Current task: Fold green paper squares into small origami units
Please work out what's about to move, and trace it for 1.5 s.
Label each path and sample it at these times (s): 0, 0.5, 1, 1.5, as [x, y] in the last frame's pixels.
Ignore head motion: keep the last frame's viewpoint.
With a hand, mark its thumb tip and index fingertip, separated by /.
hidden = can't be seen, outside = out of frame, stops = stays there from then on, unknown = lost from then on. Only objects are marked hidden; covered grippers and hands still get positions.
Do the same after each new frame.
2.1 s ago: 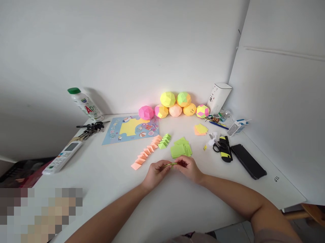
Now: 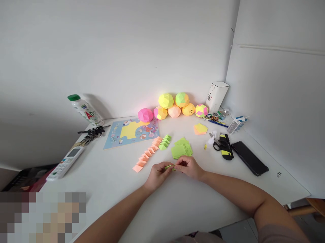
left hand: [173, 167]/[174, 168] [173, 167]/[173, 170] [174, 166]/[170, 173] [171, 167]/[164, 175]

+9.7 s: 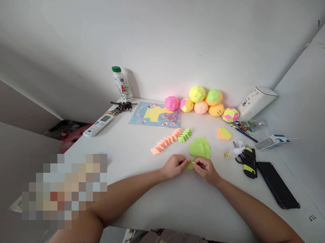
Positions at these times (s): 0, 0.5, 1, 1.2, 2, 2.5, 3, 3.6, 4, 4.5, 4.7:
folded green paper: [191, 165] [190, 165] [189, 164] [189, 163] [189, 164] [189, 165] [196, 159] [190, 160] stops
left hand: [190, 160]/[179, 166] [189, 160]/[182, 168] [189, 164]/[182, 168] [189, 163]/[182, 168] [186, 163]/[188, 164] [187, 165]/[187, 168] [187, 160]/[185, 167] [189, 156]/[190, 165] [189, 158]/[186, 165] stops
right hand: [193, 165]/[197, 169] [193, 165]/[197, 169] [193, 166]/[195, 170] [192, 165]/[192, 167] [194, 167]/[190, 166] [192, 167]/[189, 167] [201, 162]/[199, 163] [194, 168]/[190, 163] stops

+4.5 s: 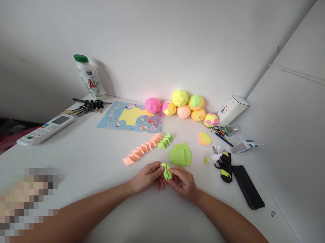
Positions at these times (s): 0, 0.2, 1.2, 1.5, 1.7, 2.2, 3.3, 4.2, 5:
left hand: [167, 167]/[164, 175] [167, 166]/[163, 175] [168, 169]/[162, 179] [169, 171]/[162, 183] [169, 171]/[164, 183] [170, 171]/[166, 182] [171, 178]/[172, 184] [168, 179]/[166, 185] [168, 176]/[158, 179]
right hand: [170, 181]/[168, 172] [172, 180]/[169, 171] [171, 181]/[166, 178] [170, 181]/[164, 182] [170, 182]/[164, 183] [170, 184]/[162, 183] [170, 175]/[169, 173] [171, 176]/[173, 177] [175, 181]/[176, 181]

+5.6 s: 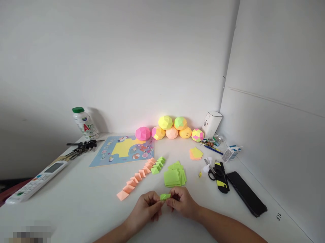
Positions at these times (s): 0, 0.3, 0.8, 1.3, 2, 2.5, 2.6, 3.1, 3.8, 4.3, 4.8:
left hand: [165, 199]/[157, 206] [163, 195]/[158, 203] [161, 193]/[164, 193] [162, 195]/[167, 194] [163, 198]/[164, 190] [163, 205]/[166, 193] [162, 204]/[165, 193] [164, 202]/[166, 199] [165, 201]/[163, 204] [164, 200]/[158, 205] [164, 202]/[159, 202]
right hand: [165, 203]/[171, 203] [168, 198]/[170, 197] [167, 199]/[165, 203] [166, 198]/[166, 200] [165, 201]/[165, 194] [168, 204]/[168, 203] stops

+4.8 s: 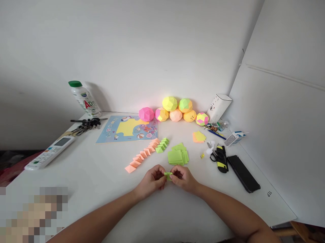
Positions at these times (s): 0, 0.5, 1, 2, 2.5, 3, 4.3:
left hand: [170, 177]/[164, 176] [169, 172]/[163, 177] [167, 169]/[168, 174] [168, 174]/[172, 169] [169, 178]/[171, 170] [169, 178]/[170, 170] [166, 169]/[165, 174]
right hand: [170, 177]/[173, 177] [173, 176]/[173, 174] [171, 178]/[166, 178] [171, 175]/[174, 171] [171, 180]/[171, 178] [173, 179]/[175, 180] [172, 174]/[169, 173]

